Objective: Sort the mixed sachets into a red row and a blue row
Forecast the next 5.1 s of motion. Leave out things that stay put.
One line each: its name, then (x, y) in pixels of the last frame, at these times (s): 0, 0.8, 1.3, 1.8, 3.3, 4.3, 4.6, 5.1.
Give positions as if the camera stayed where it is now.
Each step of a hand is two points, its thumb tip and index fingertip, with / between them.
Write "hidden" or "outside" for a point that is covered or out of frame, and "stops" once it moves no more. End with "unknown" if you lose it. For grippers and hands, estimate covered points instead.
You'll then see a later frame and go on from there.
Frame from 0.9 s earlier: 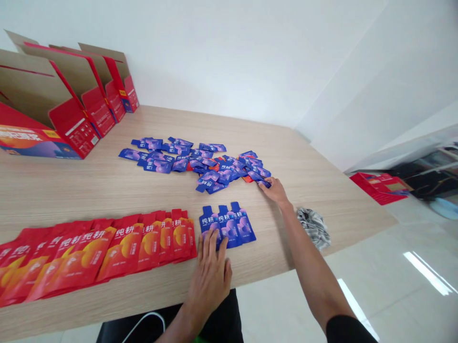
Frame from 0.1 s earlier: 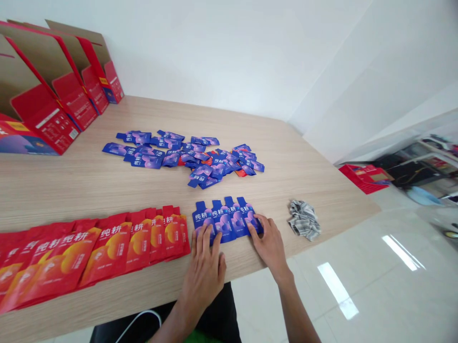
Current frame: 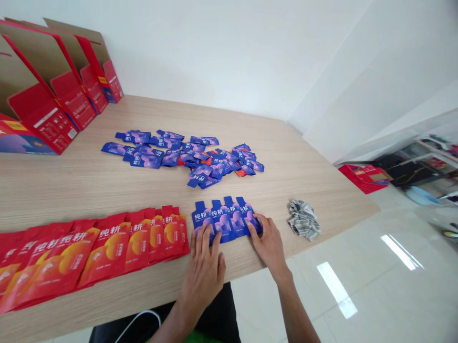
blue sachet: (255, 166) (259, 169) (269, 202) (260, 214) stops
blue sachet: (201, 172) (201, 172) (201, 172) (201, 172) (197, 174) (275, 194) (275, 204) (272, 212)
right hand: (250, 223)/(252, 217) (258, 176)/(260, 168) (267, 210)/(271, 202) (265, 223)/(263, 215) (203, 180)/(189, 173) (273, 198)/(273, 188) (274, 206)/(273, 197) (272, 212)/(272, 205)

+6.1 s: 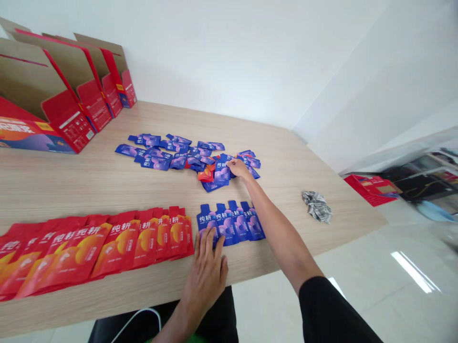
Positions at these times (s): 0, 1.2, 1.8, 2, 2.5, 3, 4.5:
blue sachet: (223, 171) (219, 222) stops
blue sachet: hidden (225, 169) (225, 169) (224, 168) (267, 179) (285, 217) (263, 229)
red sachet: (246, 177) (246, 177) (246, 177) (246, 177) (246, 177) (246, 177) (256, 184)
right hand: (225, 162)/(226, 167) (222, 209)/(223, 211) (225, 169)/(233, 166) (222, 173)/(232, 167) (263, 187)/(271, 182) (283, 217)/(284, 211) (267, 186)/(266, 189)

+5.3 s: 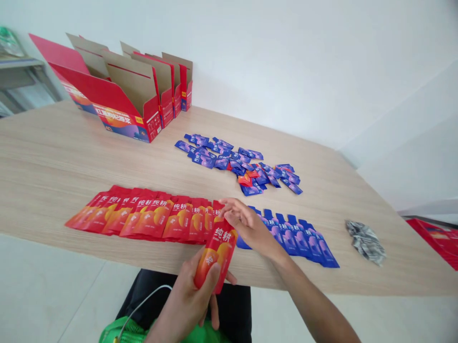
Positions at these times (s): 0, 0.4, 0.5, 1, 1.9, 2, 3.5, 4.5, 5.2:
red sachet: (217, 251) (180, 217) (174, 216) (170, 216) (156, 216) stops
red sachet: (230, 167) (230, 167) (230, 167) (230, 167) (230, 167) (230, 167) (183, 204) (188, 211) (194, 215)
left hand: (225, 259)/(224, 264) (185, 237)/(166, 217) (180, 236)/(161, 214) (173, 236)/(158, 222) (194, 255)/(204, 248) (211, 266)/(226, 264) (188, 246)/(198, 244) (194, 239)/(201, 226) (193, 239)/(200, 227)
right hand: (225, 215)/(219, 214) (178, 188)/(181, 196) (171, 188)/(174, 195) (167, 196)/(169, 198) (206, 180)/(205, 181) (226, 176)/(226, 174) (184, 198)/(186, 193) (183, 216)/(182, 203) (190, 197)/(187, 196)

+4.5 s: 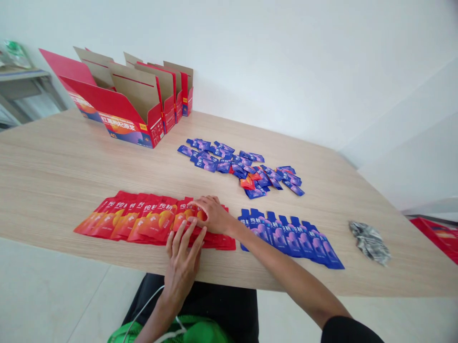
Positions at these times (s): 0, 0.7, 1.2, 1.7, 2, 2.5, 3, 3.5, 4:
red sachet: (193, 214) (199, 219) stops
red sachet: (248, 183) (248, 183) (248, 183) (248, 183) (248, 183) (248, 183) (248, 183) (247, 183) (275, 189)
left hand: (199, 242)/(206, 229) (198, 242)/(205, 230) (198, 242)/(205, 232) (197, 243)/(205, 232) (197, 244)/(206, 234) (198, 246)/(206, 241) (198, 250)/(206, 249) (200, 260)/(209, 263) (213, 272)/(223, 279)
right hand: (187, 219)/(187, 207) (194, 200)/(191, 199) (191, 196)/(187, 197) (191, 200)/(187, 202) (191, 197)/(187, 198) (191, 197)/(187, 198) (202, 190)/(198, 190) (246, 187)/(244, 181) (277, 193)/(273, 187)

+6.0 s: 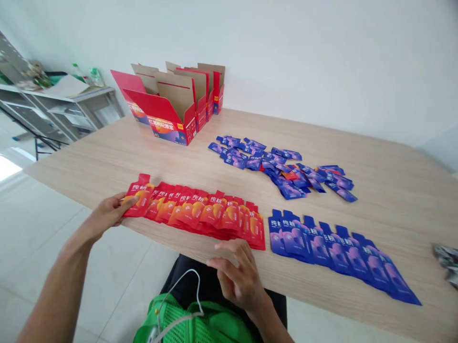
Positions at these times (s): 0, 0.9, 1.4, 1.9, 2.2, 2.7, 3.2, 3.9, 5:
blue sachet: (292, 192) (292, 192) (292, 192) (292, 192) (289, 187) (297, 190) (323, 218) (317, 232) (315, 233)
blue sachet: hidden hidden hidden hidden hidden hidden (323, 173) (323, 173) (310, 172)
right hand: (222, 264)/(206, 263) (250, 259)/(237, 267) (252, 257)/(239, 264) (303, 226)/(291, 224) (285, 192)/(302, 188) (293, 194)/(292, 192) (336, 232)/(326, 231) (329, 253)/(320, 249) (302, 182)/(297, 179)

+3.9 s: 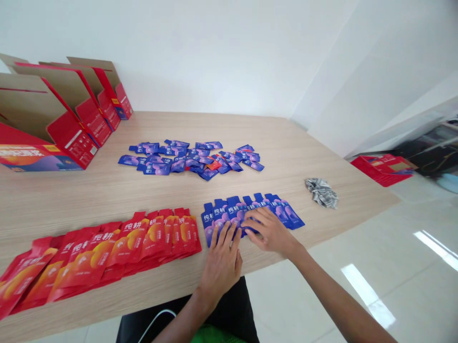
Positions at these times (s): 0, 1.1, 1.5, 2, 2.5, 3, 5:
blue sachet: (230, 160) (226, 161) (228, 163) (251, 209) stops
left hand: (237, 249)/(242, 230) (241, 250)/(241, 230) (240, 250)/(241, 230) (238, 250)/(241, 230) (238, 249)/(242, 230) (238, 249)/(242, 230) (248, 272)/(249, 266)
right hand: (247, 227)/(242, 226) (225, 170)/(222, 169) (228, 168)/(228, 171) (262, 216)/(262, 221) (262, 227)/(260, 228) (263, 224)/(258, 227) (236, 168)/(245, 167)

